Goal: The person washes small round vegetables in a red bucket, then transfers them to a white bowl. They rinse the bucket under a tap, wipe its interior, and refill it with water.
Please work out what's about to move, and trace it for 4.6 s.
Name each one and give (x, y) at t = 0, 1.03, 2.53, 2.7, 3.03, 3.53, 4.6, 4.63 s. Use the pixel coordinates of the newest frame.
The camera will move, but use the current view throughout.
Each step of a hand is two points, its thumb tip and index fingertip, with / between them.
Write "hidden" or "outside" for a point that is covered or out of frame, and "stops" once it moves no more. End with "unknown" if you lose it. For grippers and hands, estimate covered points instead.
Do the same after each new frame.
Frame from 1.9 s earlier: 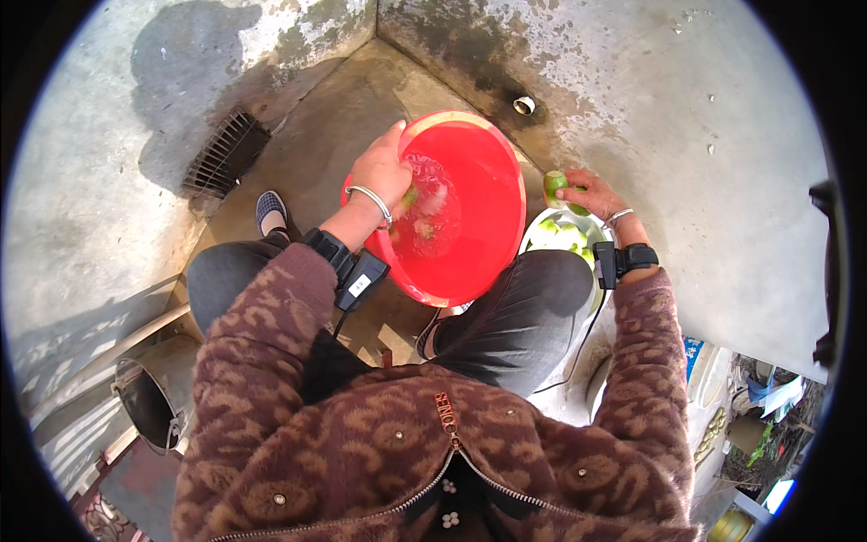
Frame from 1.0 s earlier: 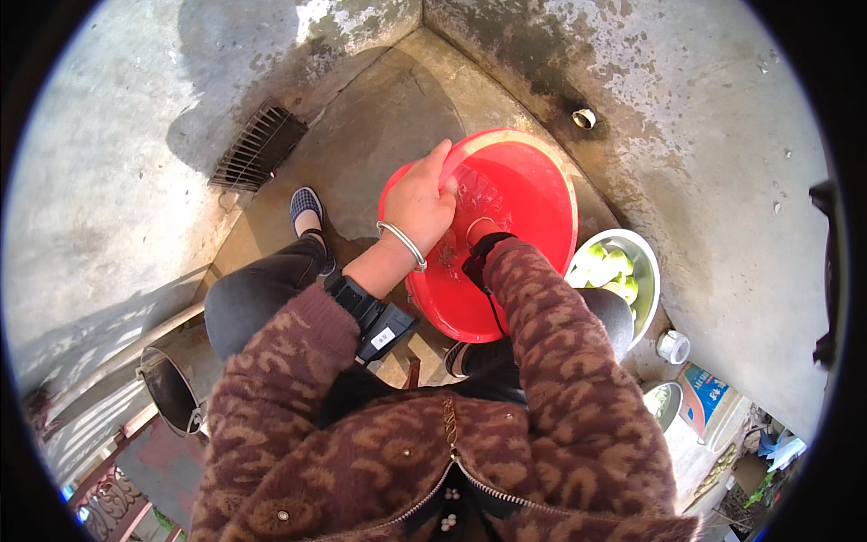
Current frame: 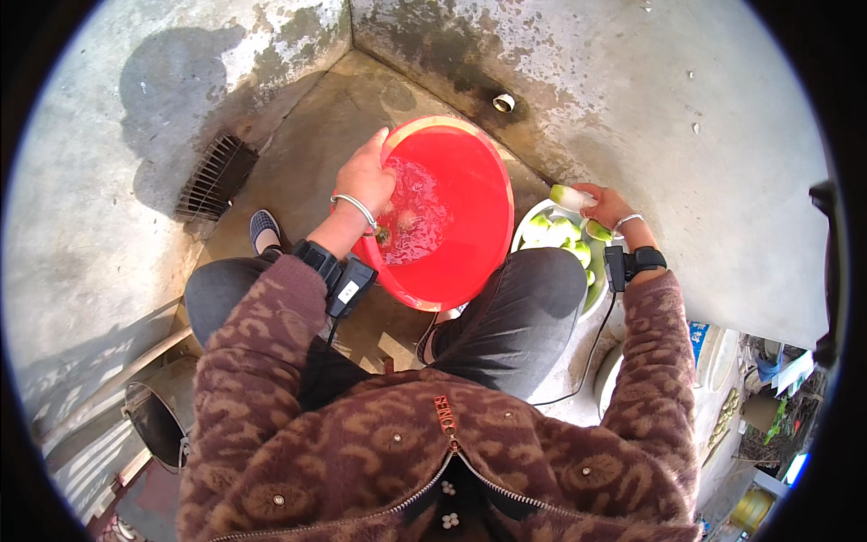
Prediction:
small green vegetable piece: hidden hidden (408, 219) (408, 219) hidden hidden (374, 222) (373, 222)
left hand: (385, 167)/(381, 131) (375, 182)/(373, 141) (383, 171)/(382, 132) (383, 174)/(379, 135) (378, 181)/(377, 140) (374, 181)/(373, 141) stops

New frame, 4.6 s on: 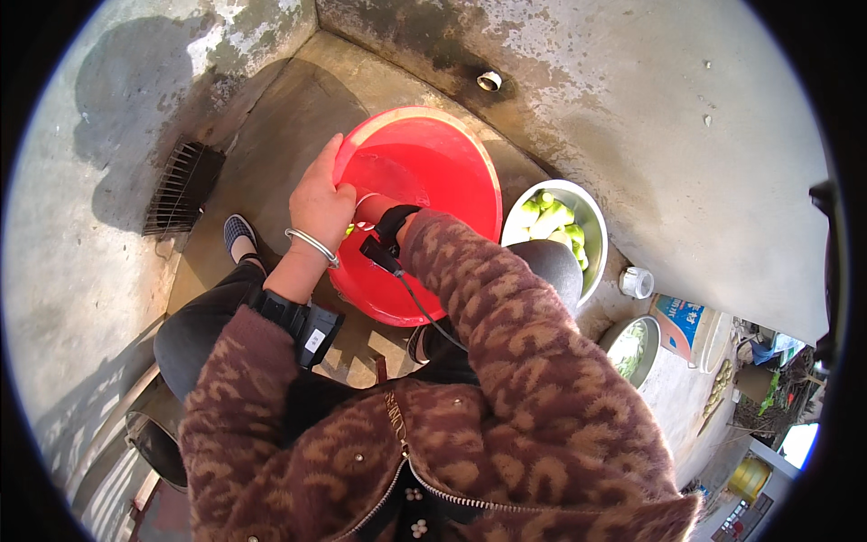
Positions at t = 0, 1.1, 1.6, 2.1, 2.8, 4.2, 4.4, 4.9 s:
red plastic bucket: (413, 210) (373, 209) (383, 197) (366, 199) (364, 198) (304, 112) (319, 125) (313, 117)
white metal bowl: (557, 233) (578, 244) (584, 364) stops
left hand: (341, 185)/(336, 139) (284, 177)/(291, 134) (295, 168)/(290, 134) (283, 193)/(278, 167) (306, 234)/(287, 223) (281, 208)/(312, 191) (292, 209)/(317, 196) (282, 191)/(281, 182)
right hand: (351, 247)/(335, 220) (495, 234)/(496, 224) (565, 188)/(568, 176) (383, 304)/(358, 270) (414, 257)/(404, 250) (238, 234)/(244, 227) (262, 212)/(265, 208) unknown

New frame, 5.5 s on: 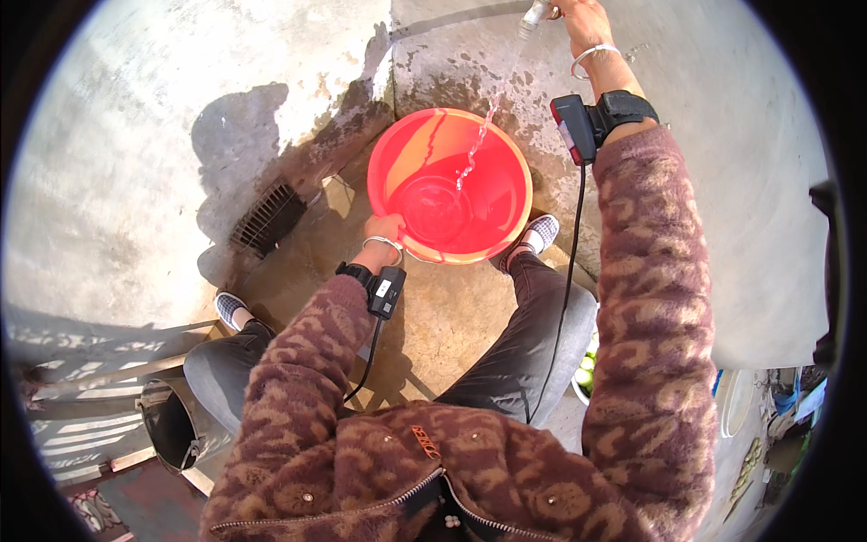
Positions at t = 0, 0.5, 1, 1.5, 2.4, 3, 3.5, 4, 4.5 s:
red plastic bucket: (448, 187) (454, 200) (454, 204) (452, 210) (428, 239) (376, 266) (368, 260) (382, 275) (401, 257)
left hand: (400, 220)/(396, 214) (403, 225)/(404, 218) (403, 227)/(404, 220) (402, 230)/(403, 224) (370, 227)/(364, 215) (348, 262)/(344, 229) (344, 269)/(345, 232) (348, 250)/(348, 220) (371, 204)/(363, 175)
right hand: outside outside outside (559, 1)/outside (535, 20)/(525, 3) (375, 312)/(378, 305) (358, 322)/(359, 311) (424, 303)/(421, 281) (453, 306)/(437, 292)

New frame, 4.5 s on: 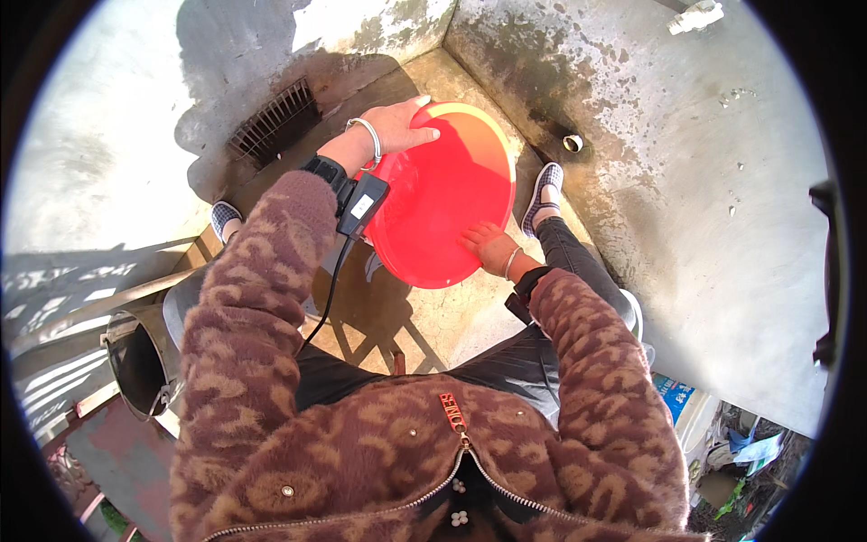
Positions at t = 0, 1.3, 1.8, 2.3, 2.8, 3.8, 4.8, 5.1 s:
red plastic bucket: (433, 196) (394, 165) (397, 220) (357, 197) (380, 223) (390, 229) stops
left hand: (421, 130)/(415, 95) (341, 176)/(309, 127) (366, 195)/(366, 139) (331, 210)/(328, 150) (347, 187)/(349, 138) (375, 186)/(380, 140) (384, 188)/(392, 141) (375, 183)/(379, 135)
right hand: (472, 260)/(457, 241) (390, 253)/(389, 238) (359, 229)/(362, 228) (341, 249)/(345, 237) (461, 229)/(454, 209) (451, 265)/(449, 239) (452, 208)/(449, 202) (449, 147)/(438, 145)

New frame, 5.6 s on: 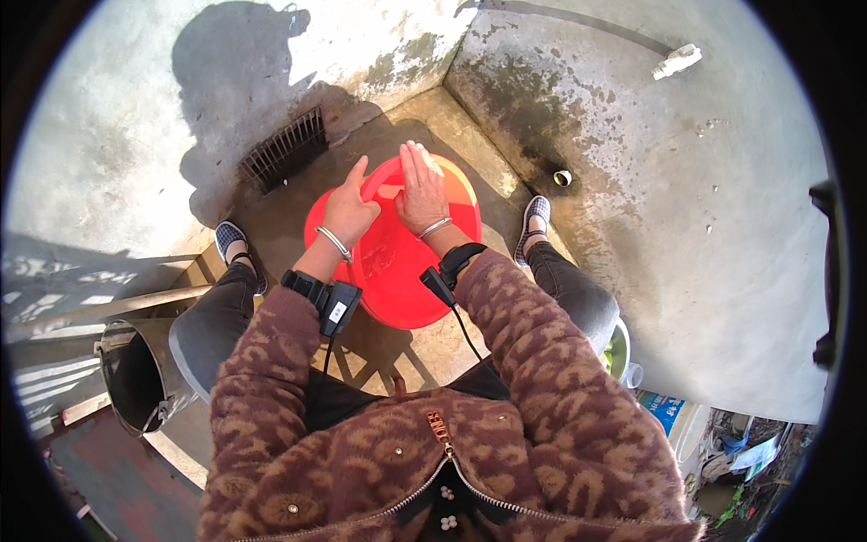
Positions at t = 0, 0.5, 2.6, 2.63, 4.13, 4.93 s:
red plastic bucket: (397, 244) (403, 226) (398, 228) (392, 226) (399, 198) (424, 185)
left hand: (370, 204)/(362, 158) (352, 195)/(340, 155) (335, 212)/(322, 168) (327, 214)/(310, 171) (334, 211)/(313, 178) (342, 222)/(347, 171)
right hand: (406, 197)/(411, 154) (371, 227)/(357, 192) (350, 303)/(348, 277) (347, 304)/(344, 277) (422, 284)/(405, 266) (374, 216)/(375, 196)

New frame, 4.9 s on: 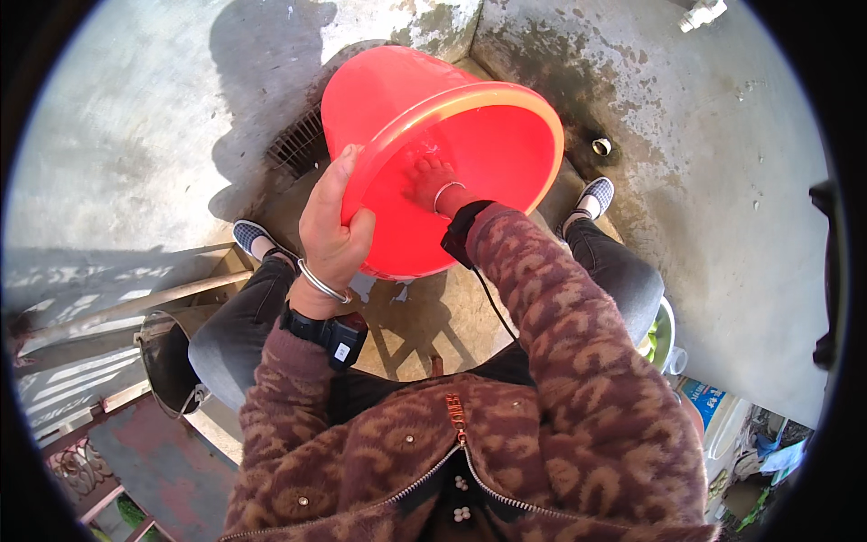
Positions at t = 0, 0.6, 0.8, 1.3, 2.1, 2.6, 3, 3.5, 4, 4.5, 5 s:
red plastic bucket: (436, 160) (411, 175) (400, 183) (393, 187) (406, 95) (507, 106) (531, 128) (510, 137) (509, 136) (529, 138) (529, 138)
white plastic tap: (702, 15) (702, 15) (702, 15) (702, 15) (702, 15) (702, 15) (702, 15) (702, 15) (689, 11) (673, 20) hidden
left hand: (356, 204)/(351, 152) (351, 172)/(316, 133) (355, 168)/(316, 138) (305, 189)/(283, 177) (322, 177)/(292, 154) (346, 169)/(318, 142) (352, 174)/(329, 146) (387, 184)/(373, 160) (447, 156)/(433, 146) (461, 166)/(443, 155) (330, 116)/(317, 102)
right hand: (405, 194)/(405, 173) (424, 270)/(421, 254) (406, 260)/(410, 241) (447, 153)/(458, 155) (517, 126)/(503, 127) (587, 104)/(586, 105) (527, 155)/(535, 141) (707, 30)/(728, 24) outside (711, 1)/outside (721, 4)/outside

